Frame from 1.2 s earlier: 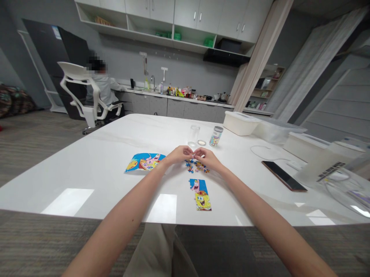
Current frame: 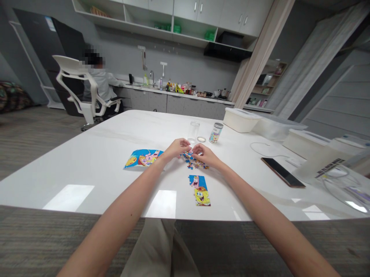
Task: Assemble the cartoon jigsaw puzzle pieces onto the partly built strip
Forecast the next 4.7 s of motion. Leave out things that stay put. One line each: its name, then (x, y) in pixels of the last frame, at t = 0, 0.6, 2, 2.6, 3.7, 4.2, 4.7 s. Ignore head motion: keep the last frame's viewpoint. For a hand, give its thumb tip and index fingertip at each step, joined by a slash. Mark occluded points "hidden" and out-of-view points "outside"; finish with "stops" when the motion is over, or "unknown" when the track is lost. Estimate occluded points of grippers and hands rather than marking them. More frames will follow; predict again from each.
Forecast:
small pink jigsaw piece: (191, 147) (192, 146) (190, 150) (189, 146) (180, 164) stops
left hand: (192, 149)/(190, 147) (193, 150)/(191, 146) (194, 151)/(191, 148) (188, 150)/(188, 145) (177, 161)/(178, 161) (179, 172)/(179, 170) (178, 167)/(180, 168)
right hand: (191, 156)/(193, 152) (191, 156)/(192, 151) (192, 156)/(189, 151) (194, 152)/(191, 147) (198, 159)/(195, 159) (202, 154)/(197, 153) (204, 155)/(200, 155)

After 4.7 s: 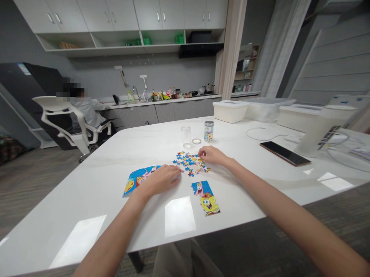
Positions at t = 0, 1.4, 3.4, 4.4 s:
right hand: (203, 157)/(199, 158) (201, 158)/(196, 156) (195, 161)/(194, 159) (192, 165)/(187, 168)

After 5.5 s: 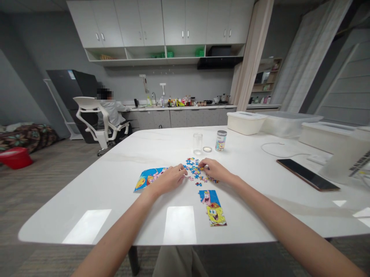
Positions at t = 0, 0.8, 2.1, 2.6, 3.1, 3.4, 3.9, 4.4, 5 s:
right hand: (206, 170)/(198, 168) (207, 166)/(202, 164) (201, 172)/(198, 172) (211, 163)/(207, 161) (212, 164)/(206, 166) (213, 164)/(207, 164) (206, 165)/(202, 164) (200, 168)/(198, 169) (198, 171)/(194, 165)

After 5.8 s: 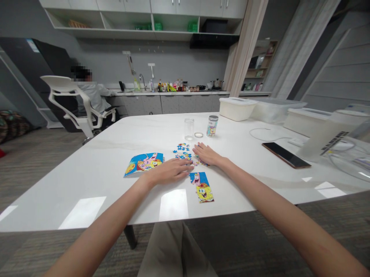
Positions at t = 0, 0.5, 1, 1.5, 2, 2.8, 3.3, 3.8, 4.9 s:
left hand: (188, 173)/(194, 169) (183, 165)/(184, 157) (182, 166)/(185, 161) (178, 163)/(177, 160) (179, 164)/(179, 164) stops
right hand: (195, 154)/(191, 150) (192, 152)/(192, 146) (189, 153)/(191, 146) (188, 154)/(185, 149) (187, 156)/(184, 152) (192, 154)/(190, 155) (193, 155)/(192, 155) (194, 146)/(192, 147) (190, 155)/(189, 152)

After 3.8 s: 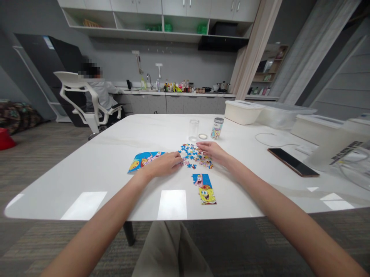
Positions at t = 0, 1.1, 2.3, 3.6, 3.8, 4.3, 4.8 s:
right hand: (198, 147)/(195, 148) (193, 156)/(192, 153) (193, 154)/(192, 153) (194, 155)/(195, 152) (193, 154)/(193, 151) (194, 155)/(192, 150) (197, 158)/(194, 149)

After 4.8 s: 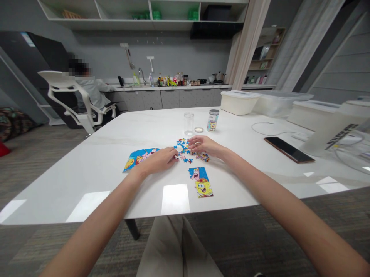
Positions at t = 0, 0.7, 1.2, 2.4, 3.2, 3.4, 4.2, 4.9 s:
right hand: (193, 152)/(189, 143) (194, 151)/(189, 145) (191, 151)/(190, 145) (199, 151)/(194, 150) (198, 150)/(191, 151) stops

